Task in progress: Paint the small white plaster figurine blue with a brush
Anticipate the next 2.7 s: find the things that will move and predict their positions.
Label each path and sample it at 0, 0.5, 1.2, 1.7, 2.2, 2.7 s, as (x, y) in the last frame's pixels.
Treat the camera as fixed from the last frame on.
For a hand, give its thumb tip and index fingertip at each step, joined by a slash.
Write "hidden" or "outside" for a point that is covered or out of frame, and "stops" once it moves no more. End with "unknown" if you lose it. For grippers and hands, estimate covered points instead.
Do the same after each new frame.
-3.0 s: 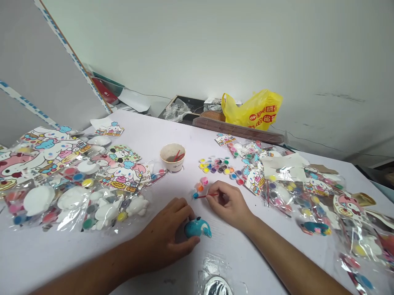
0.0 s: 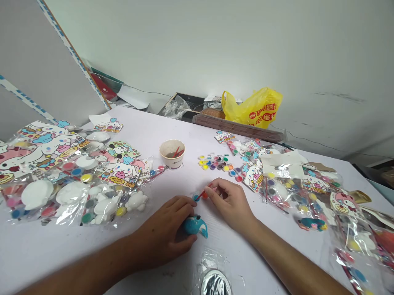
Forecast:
blue painted plaster figurine: (195, 226) (195, 227) (199, 230) (201, 224) stops
thin red paintbrush: (207, 189) (208, 191) (210, 198) (213, 199) (215, 200) (214, 202)
strip of blue, orange and pink paint pots: (203, 196) (203, 196) (206, 200) (207, 201) (210, 202) (211, 203)
left hand: (191, 236)/(196, 223) (192, 237)/(196, 224) (195, 241)/(199, 228) (198, 234)/(200, 220) (200, 229)/(202, 221) (201, 233)/(205, 219)
right hand: (206, 188)/(207, 195) (207, 190)/(208, 194) (206, 197)/(208, 204) (207, 195)/(207, 201) (209, 198)/(209, 204) (206, 201)/(207, 206)

